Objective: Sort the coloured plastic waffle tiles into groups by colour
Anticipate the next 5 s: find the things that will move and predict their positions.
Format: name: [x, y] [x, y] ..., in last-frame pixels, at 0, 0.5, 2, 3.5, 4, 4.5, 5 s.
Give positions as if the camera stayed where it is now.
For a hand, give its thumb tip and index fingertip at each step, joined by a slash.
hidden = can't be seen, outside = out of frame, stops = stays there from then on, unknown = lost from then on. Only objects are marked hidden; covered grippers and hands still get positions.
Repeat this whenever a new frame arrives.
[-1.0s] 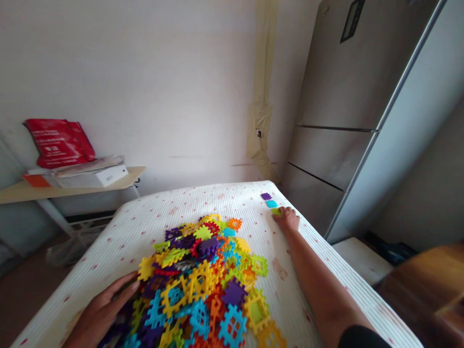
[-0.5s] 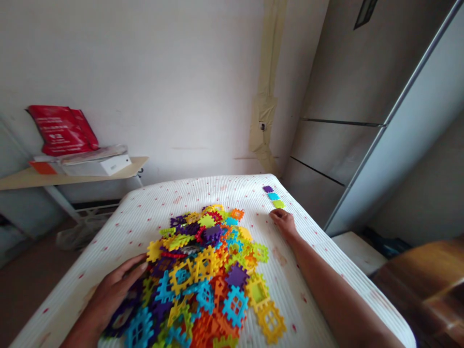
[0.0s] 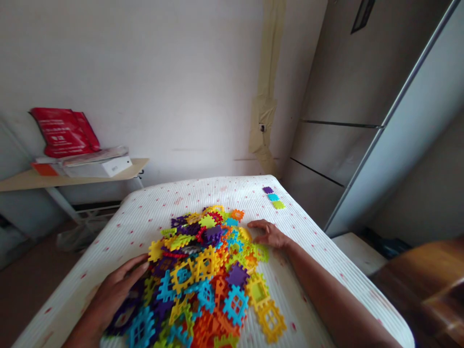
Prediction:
solid purple waffle tile: [213, 235] [213, 235] [213, 235] [212, 235] [233, 205] [250, 207] [260, 188]
right hand: [254, 242]/[248, 227] [251, 243]/[247, 230] [243, 250]/[240, 227] [216, 234]/[214, 224] [235, 208]/[236, 202] [249, 212]/[250, 206] [258, 193]/[262, 188]

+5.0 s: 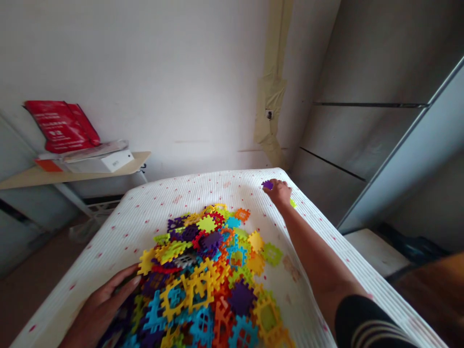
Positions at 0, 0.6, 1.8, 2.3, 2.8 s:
left hand: [140, 273]/[140, 266] [137, 273]/[139, 268] [75, 307]/[87, 294] outside outside
right hand: [264, 189]/[269, 184] [273, 186]/[278, 184] [270, 242]/[265, 242] stops

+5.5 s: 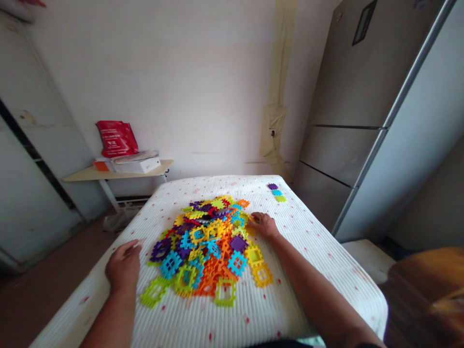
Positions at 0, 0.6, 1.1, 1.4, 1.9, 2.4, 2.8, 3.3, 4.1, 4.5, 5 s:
solid yellow waffle tile: [247, 218] [247, 218] [248, 217] [270, 206] [284, 208] stops
orange waffle tile: hidden hidden hidden hidden hidden hidden hidden hidden [252, 217] [270, 211] [288, 218]
right hand: [248, 223]/[251, 217] [252, 215]/[251, 217] [248, 220]/[251, 214] [268, 211]/[270, 202] [281, 210]/[285, 207] [281, 208]/[286, 206] [282, 207]/[288, 205] [267, 213]/[262, 211] [253, 223]/[252, 212] [273, 216]/[273, 210] [288, 223]/[293, 220]

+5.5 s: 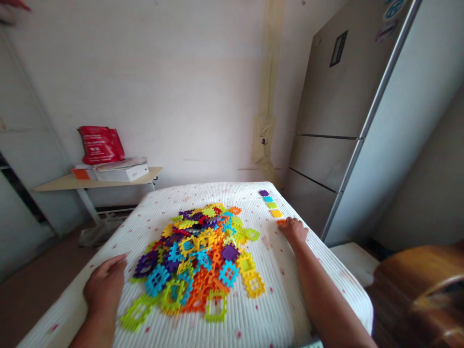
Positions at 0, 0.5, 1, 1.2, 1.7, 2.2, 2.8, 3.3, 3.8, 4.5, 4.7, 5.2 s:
right hand: [282, 225]/[286, 224] [282, 225]/[286, 223] [282, 225]/[286, 223] [282, 225]/[286, 224] [282, 225]/[286, 223] [269, 220]/[267, 217] [230, 269]/[231, 255] [233, 256]/[231, 249] [236, 256]/[231, 249] [236, 257]/[230, 248] stops

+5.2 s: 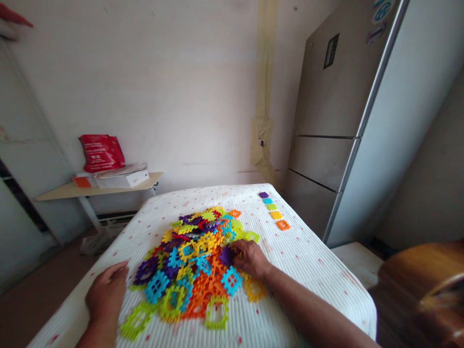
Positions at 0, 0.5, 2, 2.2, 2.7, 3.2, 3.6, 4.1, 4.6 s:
solid purple waffle tile: [227, 256] [226, 257] [266, 234] stops
right hand: [238, 261]/[229, 249] [230, 263]/[228, 249] [265, 240]/[266, 232] [267, 242]/[266, 231] [266, 239]/[267, 229] stops

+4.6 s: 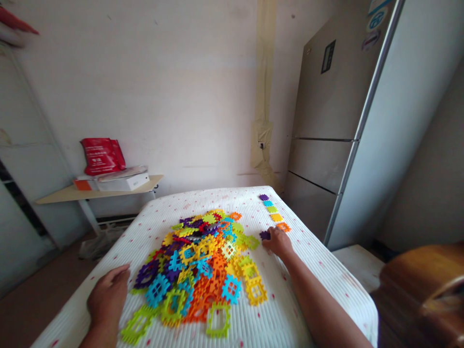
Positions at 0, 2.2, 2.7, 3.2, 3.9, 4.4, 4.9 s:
solid purple waffle tile: [265, 235] [262, 194] stops
solid purple waffle tile: hidden [210, 237] [210, 237] [210, 237] [211, 233] [243, 190] [264, 193]
right hand: [266, 241]/[268, 235] [264, 199]/[266, 195] [263, 198]/[264, 196] [251, 198]/[250, 193] [215, 231]/[211, 228] [240, 193]/[243, 187] [260, 193]/[266, 192]

